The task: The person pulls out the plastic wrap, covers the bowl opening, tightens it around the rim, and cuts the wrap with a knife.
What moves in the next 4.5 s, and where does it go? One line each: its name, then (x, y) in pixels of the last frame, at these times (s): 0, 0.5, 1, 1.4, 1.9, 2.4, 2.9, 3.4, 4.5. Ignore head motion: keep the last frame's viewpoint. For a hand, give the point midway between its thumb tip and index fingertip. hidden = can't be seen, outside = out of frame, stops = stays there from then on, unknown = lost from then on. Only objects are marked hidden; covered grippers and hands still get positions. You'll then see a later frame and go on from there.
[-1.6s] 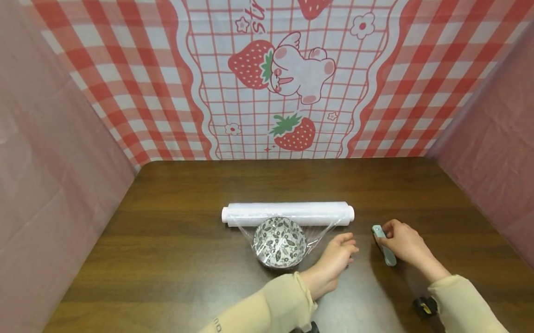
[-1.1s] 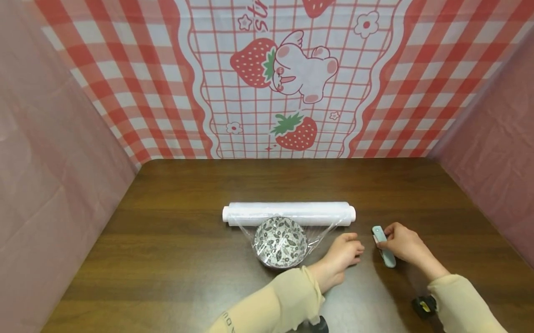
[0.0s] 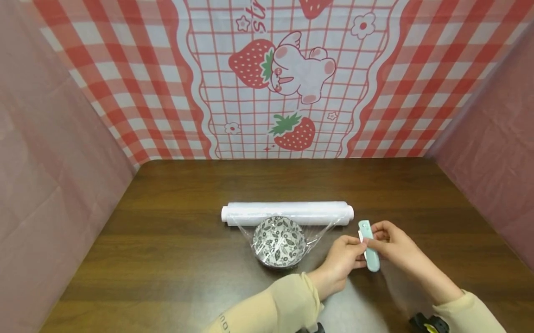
mint green folding knife: (369, 245) (365, 241) (350, 230) (328, 222) (309, 217) (301, 218) (299, 220) (296, 216) (292, 219)
left hand: (369, 242) (366, 239) (350, 230) (327, 223) (310, 218) (298, 221) (294, 222) (285, 223) (274, 219)
right hand: (369, 235) (366, 227) (351, 218) (331, 212) (314, 210) (306, 212) (305, 214) (305, 216) (307, 219)

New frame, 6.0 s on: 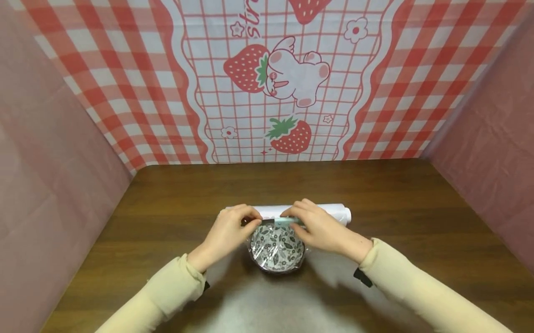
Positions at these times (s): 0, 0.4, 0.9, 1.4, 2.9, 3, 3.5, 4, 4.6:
mint green folding knife: (279, 221) (277, 217) (278, 205) (270, 206) (256, 205) (256, 206) (254, 208) stops
left hand: (266, 220) (255, 214) (237, 220) (248, 239) (243, 233) (243, 233) (240, 234) stops
right hand: (292, 221) (287, 216) (286, 207) (278, 208) (264, 206) stops

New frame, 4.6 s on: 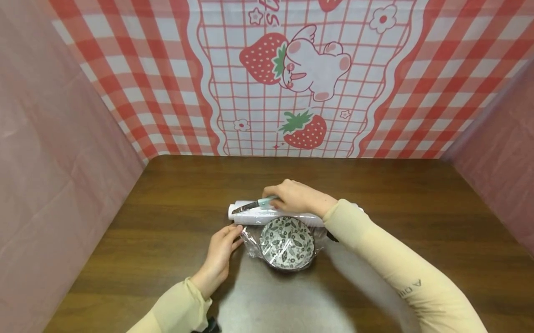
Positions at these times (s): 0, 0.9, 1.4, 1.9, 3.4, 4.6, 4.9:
mint green folding knife: (263, 202) (261, 204) (265, 205) (266, 207) (276, 211) (297, 211) (302, 212)
right hand: (272, 202) (269, 205) (273, 203) (273, 206) (285, 210) (306, 210) (310, 212)

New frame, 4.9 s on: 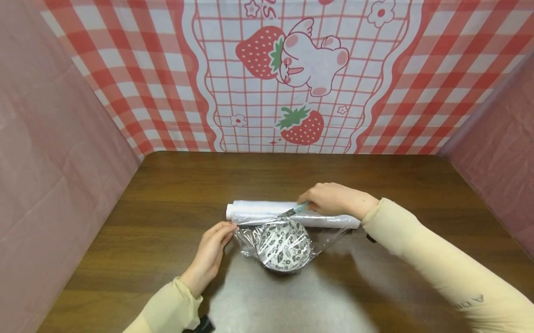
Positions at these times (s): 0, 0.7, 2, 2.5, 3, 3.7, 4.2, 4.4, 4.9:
mint green folding knife: (300, 208) (309, 209) (333, 213) (343, 213) (353, 213) (364, 213) (372, 215) (382, 217) (402, 221)
right hand: (307, 208) (318, 209) (343, 212) (352, 212) (362, 212) (372, 212) (382, 214) (391, 217) (411, 222)

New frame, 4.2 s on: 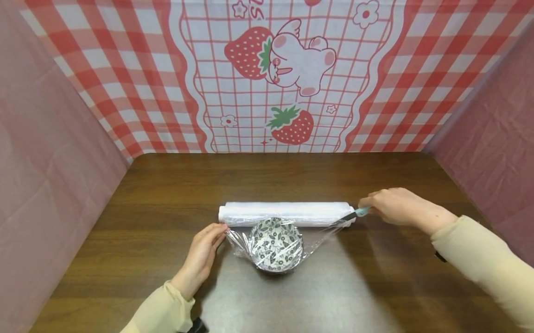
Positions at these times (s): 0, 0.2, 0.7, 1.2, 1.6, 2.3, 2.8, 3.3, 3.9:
mint green folding knife: (361, 212) (371, 214) (390, 216) (388, 222) (388, 227) (381, 232) (380, 240) stops
right hand: (371, 210) (380, 213) (399, 217) (393, 223) (392, 229) (387, 233) (384, 242) stops

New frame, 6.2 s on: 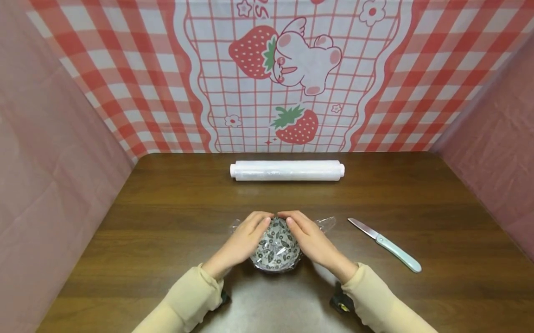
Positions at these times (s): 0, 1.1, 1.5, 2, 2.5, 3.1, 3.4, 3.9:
leaf-patterned bowl: (275, 244) (274, 245) (274, 244) (274, 244) (274, 245) (275, 242) (275, 238) (272, 233)
left hand: (277, 216) (263, 216) (264, 218) (261, 219) (261, 218) (263, 216) (262, 213) (259, 211)
right hand: (287, 216) (299, 215) (298, 218) (299, 219) (299, 221) (298, 215) (297, 211) (295, 210)

